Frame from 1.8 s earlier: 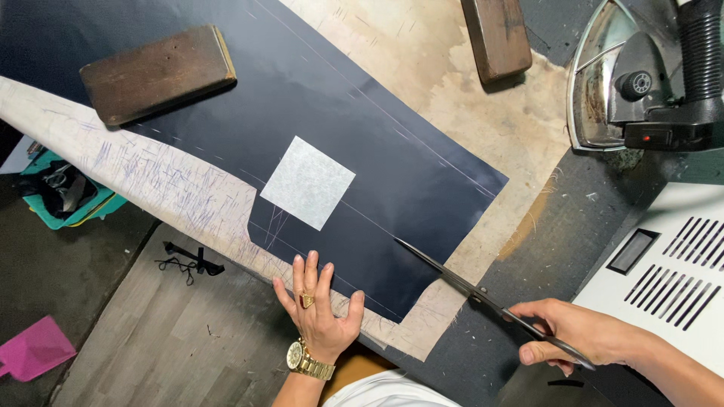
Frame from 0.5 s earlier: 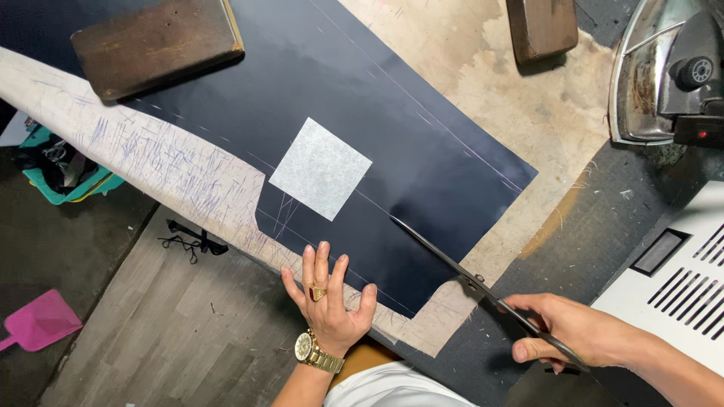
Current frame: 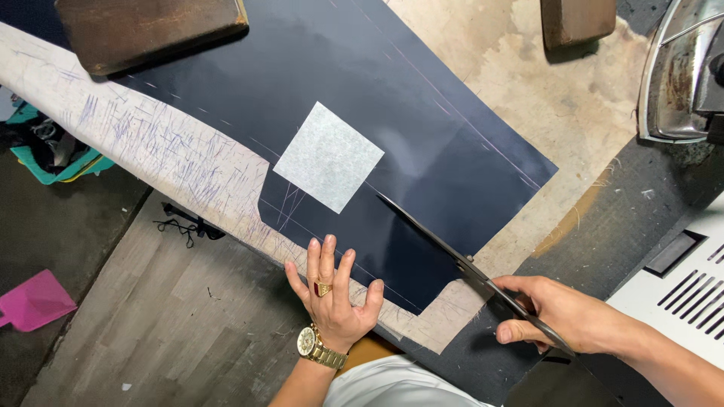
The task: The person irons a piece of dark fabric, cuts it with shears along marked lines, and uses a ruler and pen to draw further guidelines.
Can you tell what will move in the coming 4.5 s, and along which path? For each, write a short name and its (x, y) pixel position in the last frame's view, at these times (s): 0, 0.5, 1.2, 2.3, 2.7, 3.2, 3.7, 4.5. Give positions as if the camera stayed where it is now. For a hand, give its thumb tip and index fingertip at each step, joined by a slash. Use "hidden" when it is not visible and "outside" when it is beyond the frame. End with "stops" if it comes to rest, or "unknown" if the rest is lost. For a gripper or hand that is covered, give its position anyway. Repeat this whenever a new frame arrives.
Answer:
large metal tailor's shears: (468, 267) (464, 261) (451, 253) (437, 237) (434, 235) (452, 292) (293, 359) (226, 259)
left hand: (377, 278)/(352, 252) (377, 278)/(352, 253) (377, 277)/(353, 254) (379, 275)/(354, 254) (379, 276)/(354, 254) (365, 292)/(344, 266) (256, 163)/(274, 160) (240, 156)/(258, 152)
right hand: (490, 334)/(478, 301) (489, 331)/(476, 296) (471, 322)/(469, 298) (461, 306)/(453, 270) (458, 303)/(448, 272) (466, 369)/(457, 343) outside/(258, 403) (138, 301)/(179, 282)

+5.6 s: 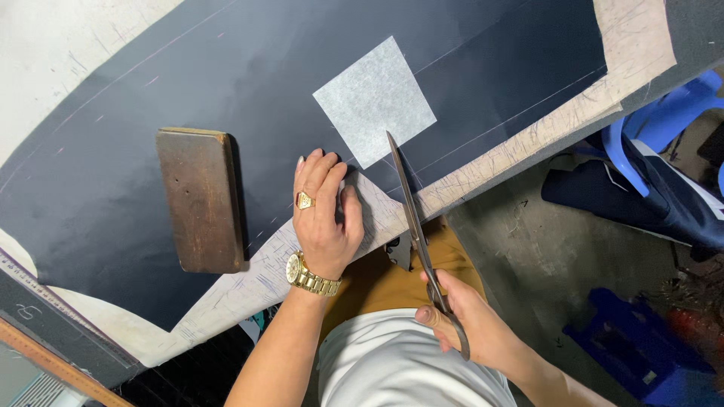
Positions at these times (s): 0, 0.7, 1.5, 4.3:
large metal tailor's shears: (416, 232) (414, 224) (411, 217) outside
right hand: (414, 310)/(415, 283) (404, 300)/(408, 276) (404, 290)/(408, 271) (274, 49)/(308, 28)

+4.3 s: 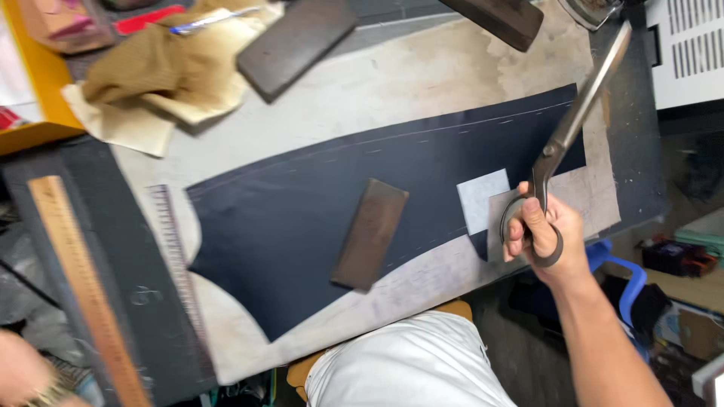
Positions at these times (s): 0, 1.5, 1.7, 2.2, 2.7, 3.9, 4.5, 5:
large metal tailor's shears: (553, 153) (512, 139) (512, 141) (518, 218) (509, 240) (489, 244) stops
right hand: (522, 199)/(514, 193) (519, 178)/(523, 163) (520, 177)/(525, 162) (557, 244)/(531, 230) (567, 262)/(542, 259) (539, 272)/(530, 261) (540, 268)/(527, 258) (548, 264)/(521, 254)

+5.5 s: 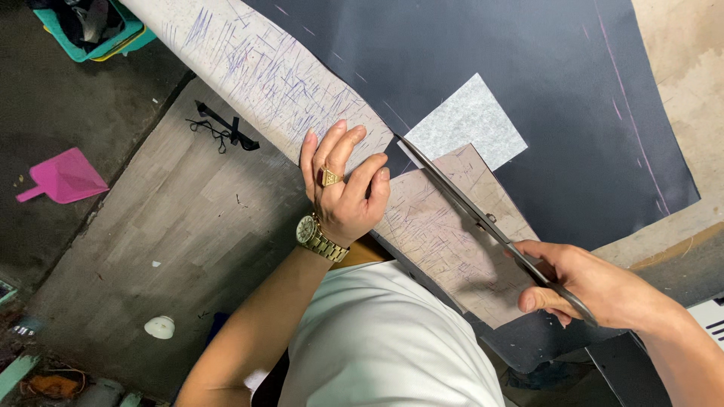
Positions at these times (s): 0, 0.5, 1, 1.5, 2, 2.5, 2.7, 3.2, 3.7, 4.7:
large metal tailor's shears: (485, 223) (492, 239) (520, 272) (490, 292) (340, 317) (266, 266) (240, 245) (178, 94) (172, 37) (241, 10)
dark fabric panel with white patch: (466, 54) (466, 54) (466, 54) (466, 54) (466, 54) outside outside outside outside outside
small dark fabric scrap: (395, 158) (398, 174) hidden hidden hidden hidden hidden hidden hidden hidden
left hand: (381, 165)/(384, 157) (385, 179)/(385, 161) (310, 140)/(330, 135) outside outside outside outside outside (270, 23)/(276, 3) outside
right hand: (513, 301)/(498, 280) (522, 321)/(512, 270) (489, 331)/(481, 300) (422, 307)/(429, 288) (283, 298)/(294, 284) (199, 247)/(211, 231) (175, 211)/(180, 204) (70, 45)/(96, 43) outside outside

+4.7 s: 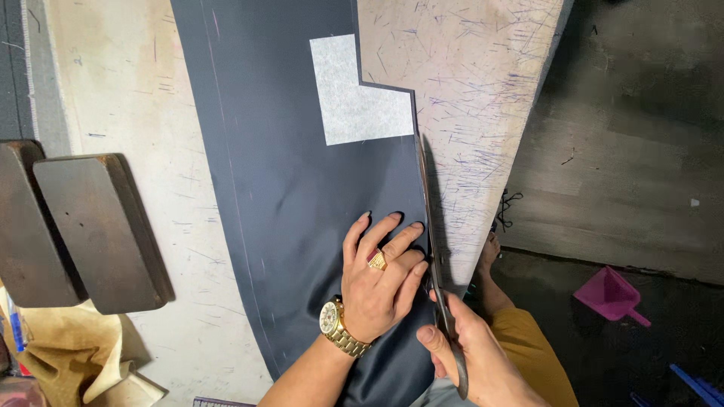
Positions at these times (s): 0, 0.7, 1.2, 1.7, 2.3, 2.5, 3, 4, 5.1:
large metal tailor's shears: (436, 262) (434, 261) (435, 261) (432, 261) (430, 262) (431, 260) (572, 215) outside outside
dark fabric panel with white patch: (317, 181) (317, 181) (317, 181) (317, 181) (317, 181) (317, 181) (316, 198) (318, 174) (323, 184)
clear plastic ruler: (221, 402) (221, 402) (221, 402) (221, 402) (221, 402) (221, 402) (221, 402) (221, 402) (315, 344)
blue and silver pen: (15, 322) (15, 322) (15, 322) (15, 322) (15, 322) (15, 322) (15, 322) (15, 322) outside
left hand: (419, 260)/(418, 259) (418, 263)/(418, 260) (419, 263)/(419, 261) (419, 263)/(419, 260) (419, 262)/(419, 260) (419, 261)/(418, 259) (416, 257)/(405, 229) (348, 275)/(303, 271) (395, 374)/(388, 386)
right hand: (421, 328)/(422, 299) (419, 328)/(419, 301) (419, 329)/(418, 304) (420, 328)/(418, 299) (412, 327)/(415, 304) (414, 323)/(416, 309) (537, 268)/(538, 273) outside outside

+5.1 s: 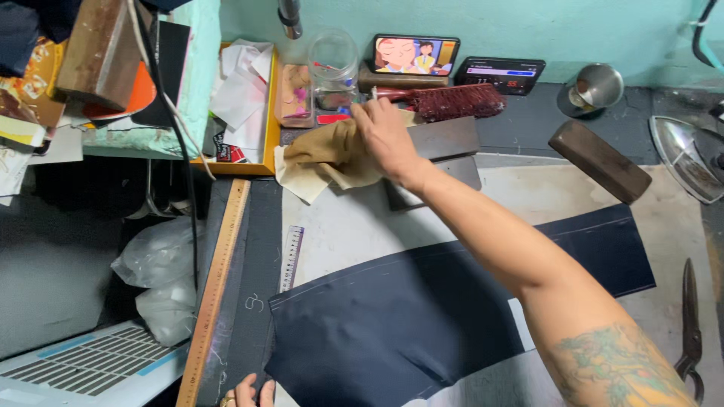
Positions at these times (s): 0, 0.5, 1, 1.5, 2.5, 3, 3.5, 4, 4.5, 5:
clear plastic ruler: (283, 294) (243, 319) (510, 320) (528, 311) (528, 310) (526, 310) (526, 310) (525, 309) (525, 310) (506, 292)
blue and silver pen: (373, 99) (617, 303) (674, 342) (627, 334) (607, 334) (603, 332) (604, 331) (593, 328) (589, 313) (639, 386)
left hand: (272, 380)/(253, 376) (252, 402)/(248, 401) (550, 398)/(544, 400) (550, 368)/(546, 329) (551, 367)/(545, 323) (551, 366)/(544, 322) (550, 366)/(544, 322) (549, 365)/(543, 322) (548, 366)/(542, 322) (540, 346)/(528, 301)
right hand: (366, 127)/(354, 111) (595, 293)/(574, 303) (649, 325)/(628, 325) (641, 333)/(607, 322) (590, 330)/(586, 325) (581, 327)/(580, 323) (582, 324)/(581, 323) (574, 325)/(571, 320) (569, 321)/(564, 316) (617, 383)/(612, 379)

